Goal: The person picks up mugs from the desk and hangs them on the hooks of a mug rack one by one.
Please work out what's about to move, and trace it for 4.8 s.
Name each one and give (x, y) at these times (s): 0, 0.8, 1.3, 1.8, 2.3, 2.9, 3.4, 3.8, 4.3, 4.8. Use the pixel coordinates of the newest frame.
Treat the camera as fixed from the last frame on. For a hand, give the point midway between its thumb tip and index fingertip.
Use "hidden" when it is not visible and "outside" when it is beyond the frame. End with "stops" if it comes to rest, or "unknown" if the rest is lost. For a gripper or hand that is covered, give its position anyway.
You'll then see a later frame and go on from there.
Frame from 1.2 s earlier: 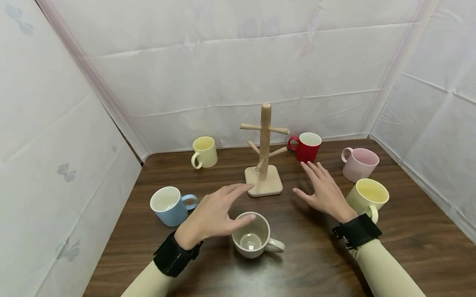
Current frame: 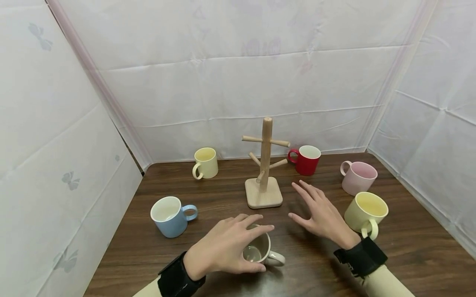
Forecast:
beige mug: (255, 250) (256, 249) (255, 249) (254, 241) (255, 229) (261, 218) (262, 213) (262, 212) stops
left hand: (264, 248) (264, 255) (264, 256) (262, 249) (256, 227) (251, 213) (248, 207) (245, 204) (245, 206) (246, 210)
right hand: (286, 200) (285, 206) (284, 208) (283, 208) (279, 215) (273, 222) (269, 217) (268, 216) (271, 213) (271, 212)

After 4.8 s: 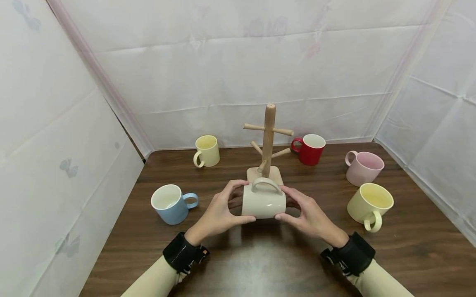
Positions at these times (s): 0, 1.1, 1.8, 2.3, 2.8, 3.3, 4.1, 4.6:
beige mug: (264, 201) (263, 196) (263, 195) (263, 193) (263, 191) (263, 190) (265, 186) (266, 183)
left hand: (246, 202) (245, 196) (245, 193) (245, 191) (245, 189) (246, 187) (248, 183) (249, 181)
right hand: (271, 203) (272, 197) (272, 194) (271, 192) (271, 190) (272, 189) (272, 186) (273, 184)

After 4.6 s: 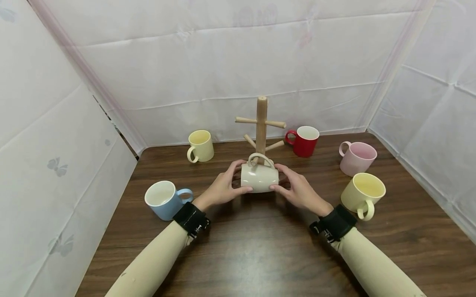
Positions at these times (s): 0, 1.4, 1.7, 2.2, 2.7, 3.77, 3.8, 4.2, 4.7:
left hand: (243, 175) (241, 172) (240, 171) (240, 171) (240, 170) (245, 158) (246, 158) (249, 158) (250, 163)
right hand: (267, 177) (266, 178) (265, 178) (265, 178) (266, 178) (274, 157) (274, 156) (276, 148) (273, 145)

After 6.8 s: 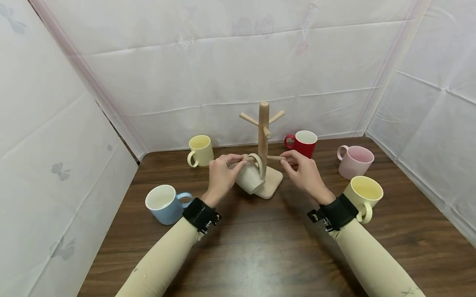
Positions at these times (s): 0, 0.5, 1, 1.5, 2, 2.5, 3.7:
beige mug: (249, 177) (246, 173) (243, 169) stops
left hand: (239, 160) (235, 154) (232, 151) (231, 150) (231, 151) (230, 151) (226, 161)
right hand: (275, 160) (270, 166) (262, 171) (255, 174) (255, 175) (255, 174) (281, 167)

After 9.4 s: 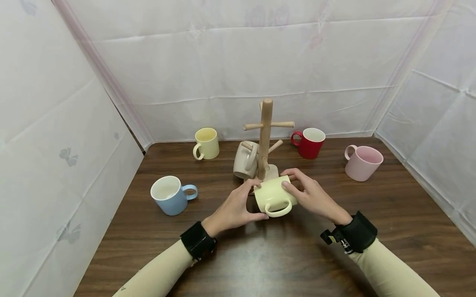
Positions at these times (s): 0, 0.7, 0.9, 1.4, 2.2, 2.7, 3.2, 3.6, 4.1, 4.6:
pale yellow mug: (275, 195) (272, 197) (272, 196) (271, 193) (272, 191) (272, 190) (271, 187) (271, 186) stops
left hand: (259, 201) (257, 202) (256, 201) (254, 200) (255, 194) (254, 191) (252, 187) stops
right hand: (276, 181) (274, 183) (275, 183) (280, 191) (280, 185) (278, 179) (276, 174) (276, 172) stops

